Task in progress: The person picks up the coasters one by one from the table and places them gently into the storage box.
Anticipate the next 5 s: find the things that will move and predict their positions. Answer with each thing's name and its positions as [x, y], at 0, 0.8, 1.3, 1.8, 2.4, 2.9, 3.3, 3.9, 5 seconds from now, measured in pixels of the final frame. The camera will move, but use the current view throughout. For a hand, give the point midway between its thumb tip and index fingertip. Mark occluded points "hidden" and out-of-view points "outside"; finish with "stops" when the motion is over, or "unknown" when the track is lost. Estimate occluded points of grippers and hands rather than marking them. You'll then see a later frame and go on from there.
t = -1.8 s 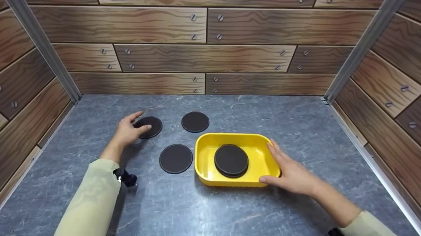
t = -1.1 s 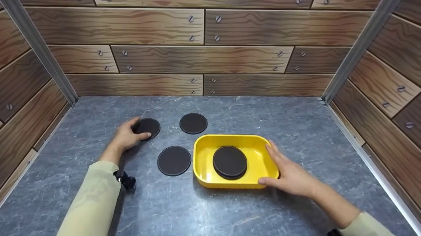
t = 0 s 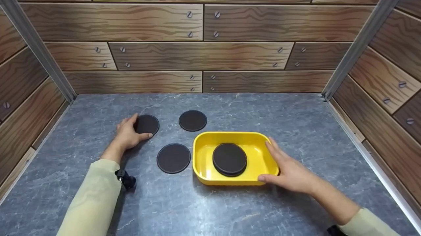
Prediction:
round black coaster: [146, 125] [142, 126] [139, 128] [152, 120] [181, 120] [196, 124] [212, 131] [226, 149] [231, 159]
left hand: [152, 126] [147, 127] [145, 125] [157, 119] [185, 119] [199, 122] [216, 129] [232, 146] [228, 143]

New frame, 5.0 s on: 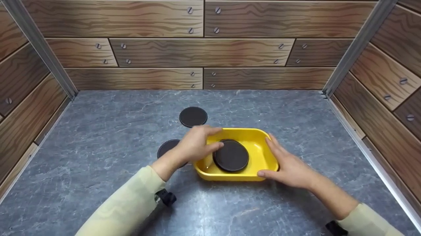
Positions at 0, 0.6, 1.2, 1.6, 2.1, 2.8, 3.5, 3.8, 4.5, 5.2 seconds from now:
left hand: [229, 139] [193, 126] [183, 143] [182, 148] [181, 152] [181, 152] [182, 153] [182, 152] [177, 151] [176, 143]

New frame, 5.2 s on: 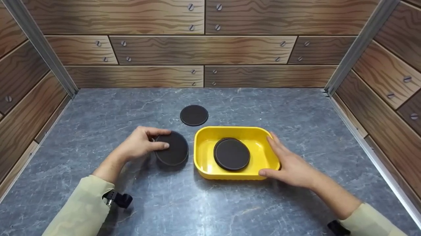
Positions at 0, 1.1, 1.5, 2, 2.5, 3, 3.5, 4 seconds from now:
round black coaster: [171, 148] [205, 132] [217, 138] [223, 144] [228, 149] [231, 152] stops
left hand: [177, 141] [208, 127] [221, 133] [228, 138] [231, 143] [233, 148] [223, 124] [200, 107]

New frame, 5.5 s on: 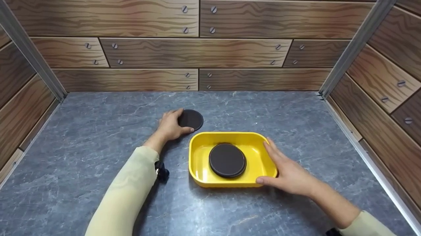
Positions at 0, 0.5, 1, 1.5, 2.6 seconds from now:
round black coaster: [189, 121] [186, 121] [179, 123] [173, 117] [211, 134]
left hand: [195, 121] [192, 122] [184, 122] [179, 116] [212, 130]

